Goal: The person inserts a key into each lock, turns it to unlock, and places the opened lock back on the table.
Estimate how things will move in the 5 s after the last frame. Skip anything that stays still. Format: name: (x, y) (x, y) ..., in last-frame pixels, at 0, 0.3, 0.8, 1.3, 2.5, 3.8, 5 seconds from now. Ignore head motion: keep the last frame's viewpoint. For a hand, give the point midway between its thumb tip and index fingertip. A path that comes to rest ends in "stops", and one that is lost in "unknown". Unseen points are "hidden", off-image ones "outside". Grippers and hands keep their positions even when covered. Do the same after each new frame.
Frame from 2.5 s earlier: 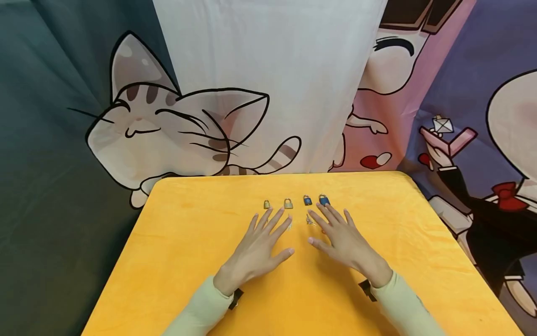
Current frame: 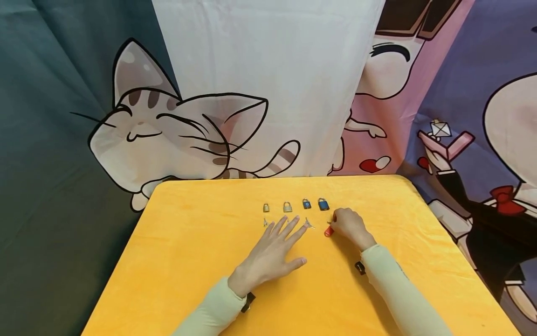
key with red tag: (330, 229) (331, 229) (331, 230) (331, 230) (328, 211) (316, 206) (297, 222)
right hand: (334, 225) (335, 225) (334, 225) (334, 225) (335, 209) (324, 204) (306, 219)

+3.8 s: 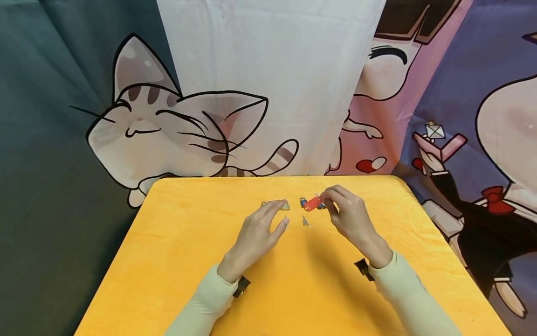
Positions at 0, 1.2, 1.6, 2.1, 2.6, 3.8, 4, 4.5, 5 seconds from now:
key with red tag: (315, 203) (296, 218) (294, 220) (295, 218) (293, 215) (294, 227) (297, 224) (316, 216) (331, 214)
left hand: (287, 212) (295, 212) (293, 213) (285, 214) (283, 214) (283, 216) (286, 211) (299, 187) (315, 185)
right hand: (323, 201) (305, 215) (301, 218) (295, 221) (293, 217) (290, 223) (295, 221) (315, 214) (330, 210)

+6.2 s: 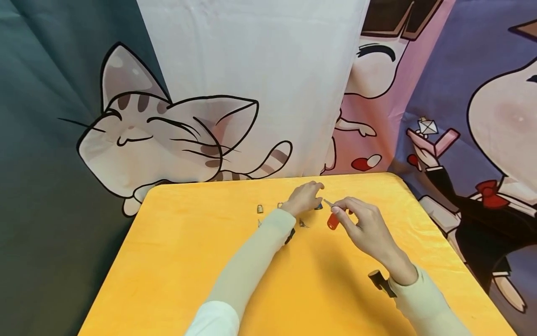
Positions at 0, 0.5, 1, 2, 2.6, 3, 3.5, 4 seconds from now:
large blue padlock: (319, 206) hidden hidden hidden hidden hidden (329, 200) (328, 189)
left hand: (323, 194) (326, 198) (326, 203) (321, 205) (322, 206) (325, 204) (328, 206) (329, 194)

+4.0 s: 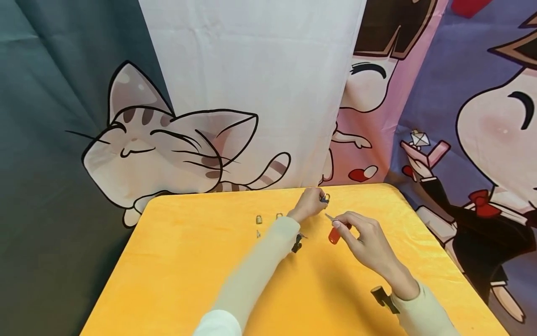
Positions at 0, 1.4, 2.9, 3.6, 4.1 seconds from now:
large blue padlock: (324, 198) (301, 186) (261, 204) (256, 208) (260, 212)
key with red tag: (335, 231) (320, 227) (302, 232) (291, 235) (286, 237)
left hand: (326, 204) (307, 186) (267, 204) (262, 206) (263, 210)
right hand: (334, 228) (319, 224) (300, 227) (289, 232) (284, 234)

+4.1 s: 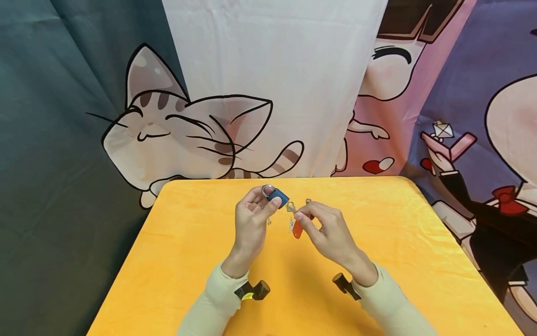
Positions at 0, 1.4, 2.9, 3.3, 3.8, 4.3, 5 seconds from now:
large blue padlock: (277, 196) (289, 204) (287, 208) stops
key with red tag: (298, 225) (297, 226) (294, 233) stops
left hand: (276, 197) (290, 204) (290, 211) stops

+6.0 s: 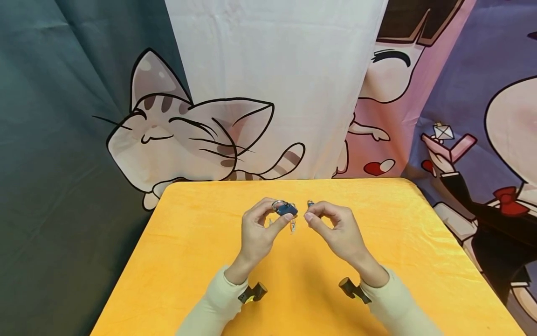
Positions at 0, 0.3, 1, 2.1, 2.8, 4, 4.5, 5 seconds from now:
large blue padlock: (285, 209) (285, 209) (290, 213) (292, 213) (293, 211) (310, 196) (326, 195) (333, 200)
key with red tag: hidden hidden (292, 226) hidden hidden (313, 216) (326, 213) (332, 216)
left hand: (289, 212) (290, 212) (294, 213) (293, 212) (297, 212) (314, 199) (330, 199) (335, 205)
right hand: (306, 219) (305, 220) (301, 215) (288, 230) (296, 228) (337, 234) (331, 246) (329, 248)

